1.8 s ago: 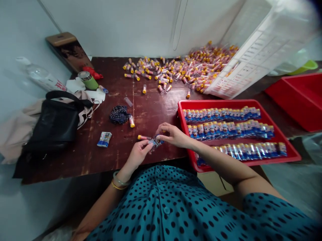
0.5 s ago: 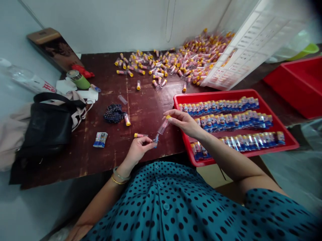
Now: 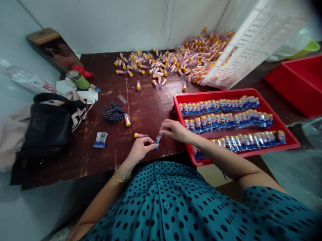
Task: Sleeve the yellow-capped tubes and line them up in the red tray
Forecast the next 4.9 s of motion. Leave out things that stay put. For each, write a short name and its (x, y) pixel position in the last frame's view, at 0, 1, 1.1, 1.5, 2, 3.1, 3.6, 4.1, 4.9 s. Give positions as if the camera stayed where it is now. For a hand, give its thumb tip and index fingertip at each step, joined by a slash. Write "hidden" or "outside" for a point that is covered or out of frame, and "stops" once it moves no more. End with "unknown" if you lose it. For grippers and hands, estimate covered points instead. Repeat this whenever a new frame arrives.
yellow-capped pink tube: (162, 132) (163, 132) (163, 133) (167, 130) (167, 138) (189, 138) hidden hidden hidden
blue printed shrink sleeve: (157, 141) (158, 147) (158, 148) (161, 147) (164, 147) (187, 141) hidden hidden hidden
yellow-capped pink tube: (141, 135) (141, 135) (141, 135) (141, 135) (141, 135) (141, 135) (142, 136) (142, 136) (151, 98)
left hand: (158, 146)/(155, 147) (159, 151)/(155, 149) (159, 151)/(155, 149) (161, 152)/(158, 151) (165, 148)/(167, 143) (176, 138)/(175, 133) unknown
right hand: (159, 134)/(161, 135) (169, 127)/(166, 123) (168, 129)/(165, 126) (172, 125)/(169, 122) (169, 133)/(169, 132) (195, 134)/(192, 134) (279, 104)/(280, 104) (246, 99)/(243, 94) (149, 106)/(148, 101)

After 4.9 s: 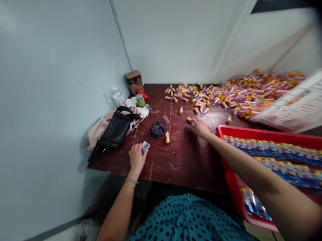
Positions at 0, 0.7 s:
left hand: (146, 150)/(142, 144) (180, 171)/(185, 161)
right hand: (190, 128)/(189, 124) outside

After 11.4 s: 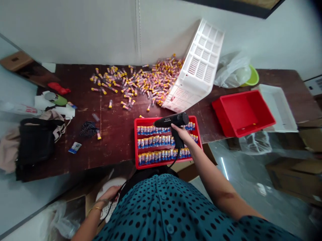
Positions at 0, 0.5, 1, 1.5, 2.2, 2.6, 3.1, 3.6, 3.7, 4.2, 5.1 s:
black heat gun: (174, 122) (208, 120) (215, 121) (192, 121) (196, 127) (177, 130) (170, 131) (214, 133) (218, 134) (219, 134) (187, 133)
right hand: (171, 124)/(172, 128) (201, 121)/(200, 125) (209, 121)/(209, 125) (190, 123)/(191, 126) (193, 130)/(193, 134) (175, 135)/(177, 138) (169, 136)/(171, 140) (209, 135)/(208, 139) (213, 136)/(212, 141) (214, 136)/(212, 141) (188, 136)/(187, 138)

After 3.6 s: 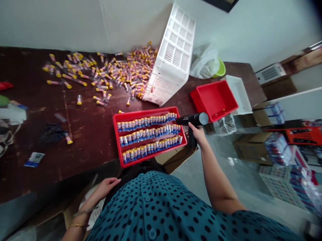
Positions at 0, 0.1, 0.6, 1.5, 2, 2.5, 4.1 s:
black heat gun: (193, 120) (196, 121) (197, 121) (168, 124) (165, 123) (166, 123) (198, 123)
left hand: (123, 179)/(118, 188) (124, 178)/(120, 186) (125, 178)/(124, 184) (123, 181)/(120, 187) (122, 183)/(119, 189) (122, 182)/(119, 188) (131, 174)/(128, 180)
right hand: (189, 123)/(188, 127) (192, 123)/(192, 128) (193, 123)/(192, 129) (170, 127)/(169, 129) (165, 126)/(164, 127) (166, 127)/(166, 128) (195, 126)/(193, 131)

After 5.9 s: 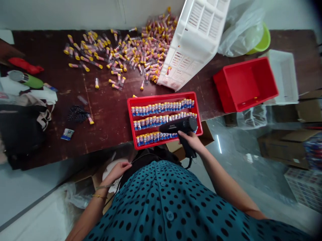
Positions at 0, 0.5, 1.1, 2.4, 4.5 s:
black heat gun: (180, 126) (221, 128) (192, 135) (187, 104) (212, 106)
left hand: (133, 165)/(131, 170) (141, 160)/(139, 164) (139, 161)/(137, 165) (132, 167)/(126, 171) (140, 163)/(140, 166)
right hand: (179, 131)/(181, 137) (216, 132)/(215, 138) (191, 139)/(190, 144) (181, 110)/(180, 113) (204, 112)/(204, 115)

